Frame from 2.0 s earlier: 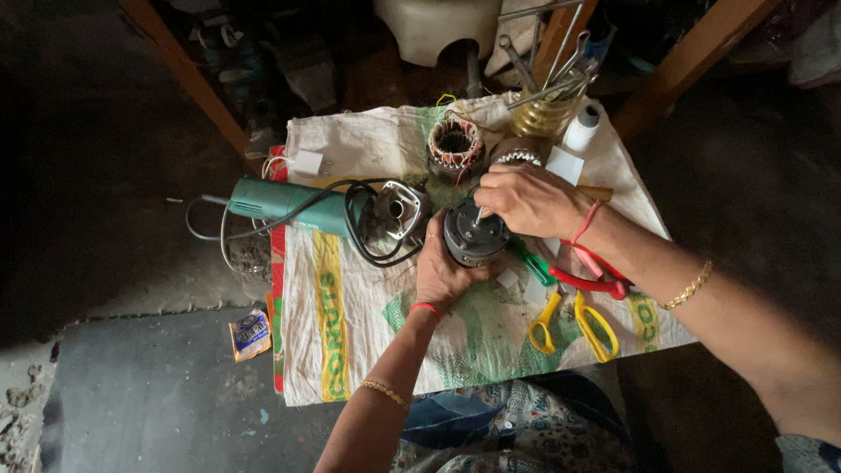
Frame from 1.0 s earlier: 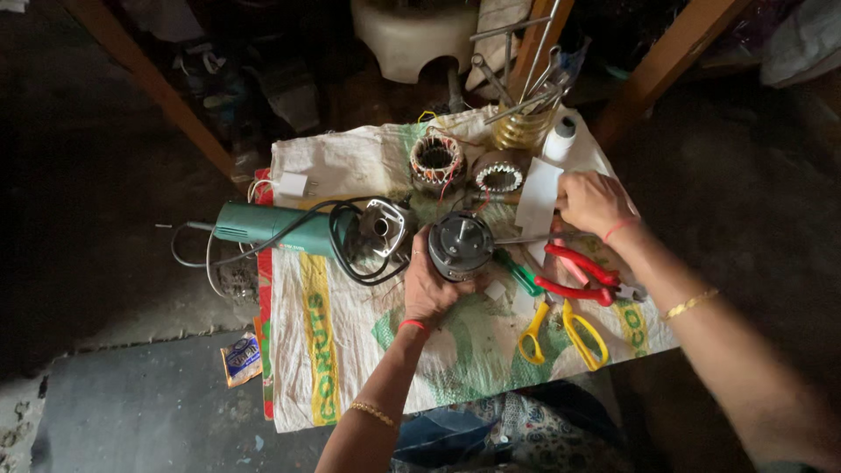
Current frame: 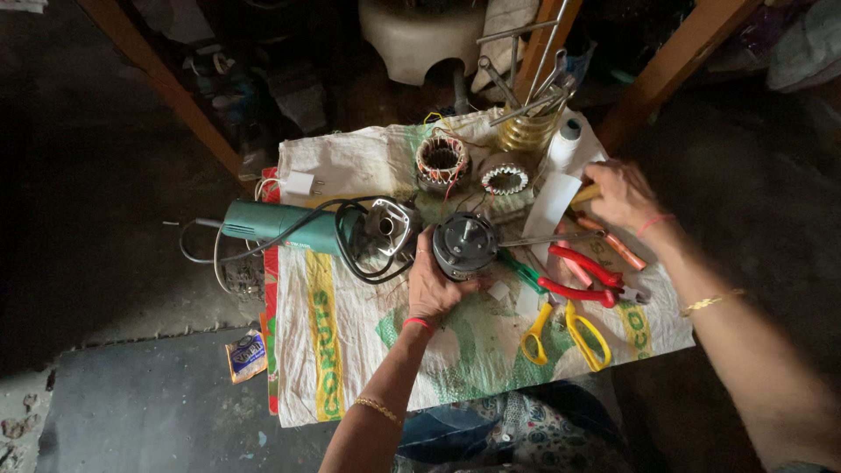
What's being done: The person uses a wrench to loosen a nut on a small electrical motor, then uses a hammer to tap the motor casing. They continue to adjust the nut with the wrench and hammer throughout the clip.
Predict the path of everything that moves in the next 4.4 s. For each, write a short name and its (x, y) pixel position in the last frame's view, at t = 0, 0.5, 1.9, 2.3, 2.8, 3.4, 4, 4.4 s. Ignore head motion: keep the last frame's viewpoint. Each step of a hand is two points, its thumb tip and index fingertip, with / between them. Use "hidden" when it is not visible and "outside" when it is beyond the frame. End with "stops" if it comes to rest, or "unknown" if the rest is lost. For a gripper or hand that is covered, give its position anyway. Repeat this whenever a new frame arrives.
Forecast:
hammer with wooden handle: (568, 200) (574, 205) (561, 279) (547, 294) (545, 312) (545, 320) (583, 282) (572, 291)
right hand: (599, 197)/(590, 184) (583, 203)/(570, 181) (552, 296)/(557, 272) (538, 303)/(542, 281) (538, 304)/(538, 283) (545, 319)/(548, 298) (566, 284)/(566, 273) (558, 285)/(557, 277)

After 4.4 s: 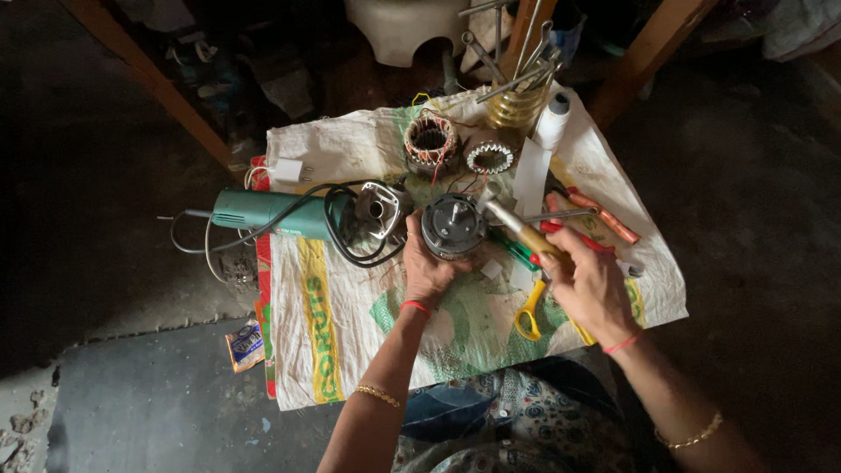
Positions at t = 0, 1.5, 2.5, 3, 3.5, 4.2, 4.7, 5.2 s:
hammer with wooden handle: (536, 242) (499, 242) (563, 214) (536, 244) (520, 259) (516, 253) (541, 287) (528, 292)
left hand: (479, 255)/(436, 210) (478, 254)/(436, 207) (455, 251)/(432, 214) (430, 243)/(447, 221) (435, 246)/(452, 225) (442, 231)/(456, 218) (418, 217)/(449, 211) (421, 216)/(451, 211)
right hand: (550, 261)/(549, 253) (512, 259)/(511, 246) (566, 241)/(578, 215) (552, 273)/(551, 242) (536, 278)/(529, 244) (533, 273)/(525, 242) (557, 279)/(562, 268) (542, 284)/(544, 269)

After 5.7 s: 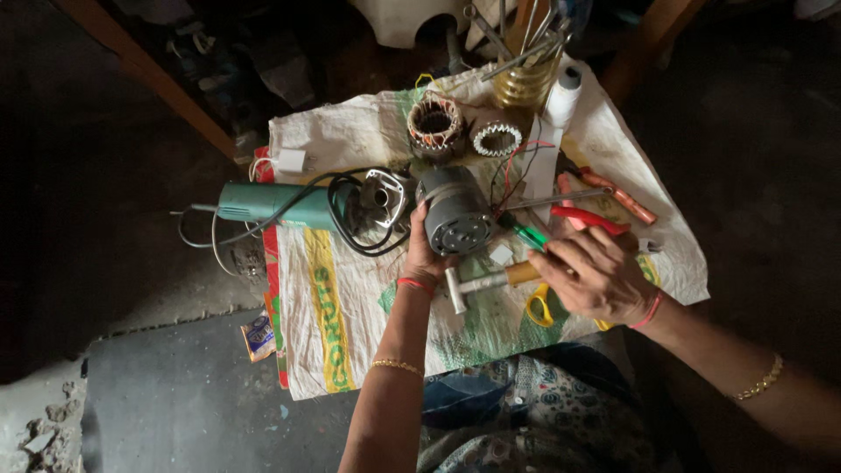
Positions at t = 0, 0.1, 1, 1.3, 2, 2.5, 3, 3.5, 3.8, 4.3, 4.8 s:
hammer with wooden handle: (523, 272) (538, 262) (529, 209) (525, 206) (537, 205) (572, 210) (585, 213) (589, 209) (595, 207) (555, 210) (521, 181)
left hand: (420, 206)/(449, 198) (427, 212)/(447, 202) (478, 258)/(435, 193) (486, 258)/(433, 193) (478, 256)/(436, 194) (440, 220)/(458, 197) (442, 215)/(463, 199) (483, 237)/(432, 176) (488, 243)/(433, 189) (483, 242)/(430, 197) (480, 240)/(435, 200)
right hand: (546, 263)/(538, 249) (556, 255)/(553, 239) (545, 225)/(540, 197) (539, 222)/(536, 196) (557, 223)/(552, 192) (588, 229)/(579, 206) (593, 230)/(595, 206) (601, 217)/(597, 202) (607, 220)/(607, 200) (571, 221)/(565, 202) (538, 196)/(534, 176)

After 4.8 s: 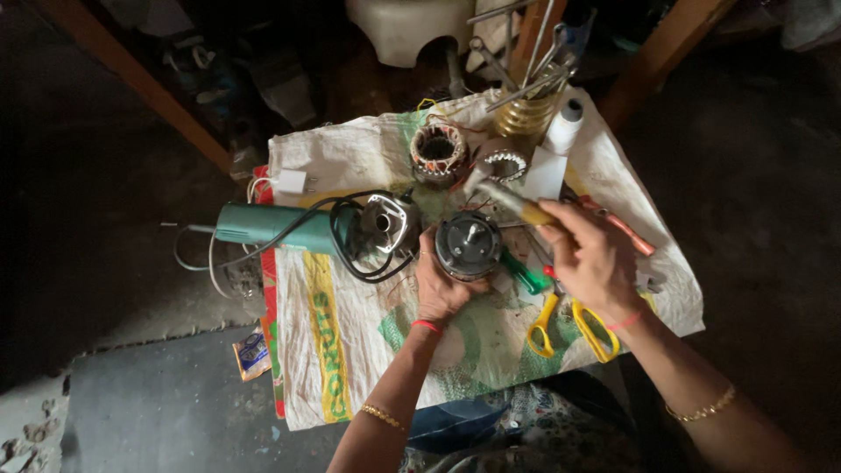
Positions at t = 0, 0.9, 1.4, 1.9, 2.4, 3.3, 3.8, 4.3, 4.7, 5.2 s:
hammer with wooden handle: (535, 214) (490, 253) (540, 274) (564, 263) (604, 246) (600, 272) stops
slim steel wrench: (554, 222) (554, 222) (554, 222) (554, 222) (554, 222) (542, 199) (526, 207) (527, 219) (527, 218) (526, 199)
right hand: (550, 227)/(546, 207) (506, 258)/(503, 240) (564, 280)/(556, 262) (577, 278)/(572, 267) (596, 243)/(601, 238) (545, 203)/(540, 199) (531, 206)/(523, 200) (527, 222)/(527, 221) (535, 232)/(533, 233) (517, 207)/(530, 202)

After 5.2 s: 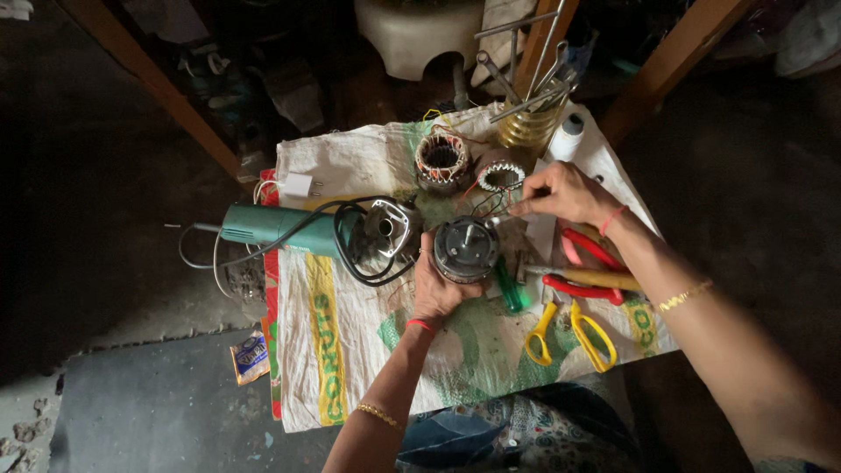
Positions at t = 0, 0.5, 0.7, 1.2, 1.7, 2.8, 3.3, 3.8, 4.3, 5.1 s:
slim steel wrench: (524, 208) (511, 201) (518, 209) (516, 252) (488, 251) (468, 303) (486, 292) (492, 253) (490, 254) (533, 227)
right hand: (515, 216)/(529, 211) (508, 212)/(517, 204) (512, 221)/(529, 215) (516, 254)/(515, 266) (489, 254)/(479, 244) (466, 321)/(464, 294) (485, 305)/(483, 295) (494, 256)/(489, 246) (487, 257)/(491, 256) (533, 227)/(545, 236)

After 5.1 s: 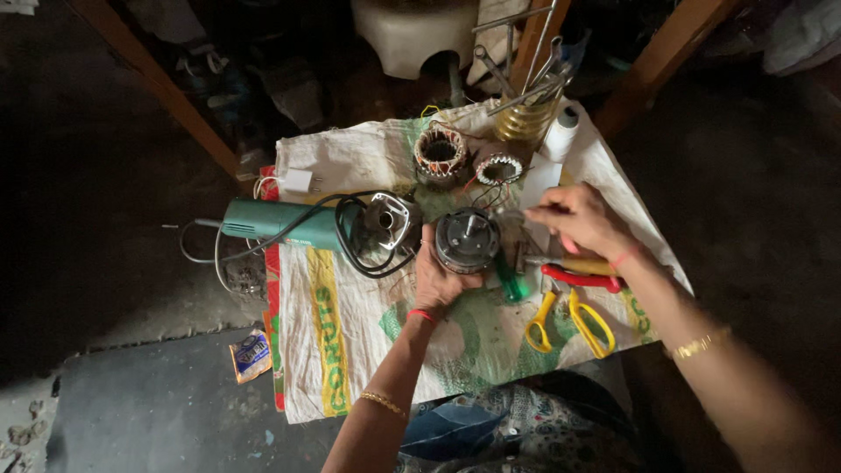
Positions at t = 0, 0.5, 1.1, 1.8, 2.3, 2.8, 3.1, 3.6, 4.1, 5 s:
slim steel wrench: (534, 213) (523, 194) (530, 215) (526, 233) (488, 241) (488, 256) (451, 286) (536, 204) (521, 196) (498, 244)
right hand: (533, 213)/(545, 222) (526, 199)/(534, 191) (529, 218)/(543, 227) (529, 242)/(527, 237) (486, 245)/(480, 234) (492, 263)/(483, 255) (457, 307)/(454, 283) (530, 211)/(540, 214) (518, 207)/(514, 204) (497, 244)/(486, 230)

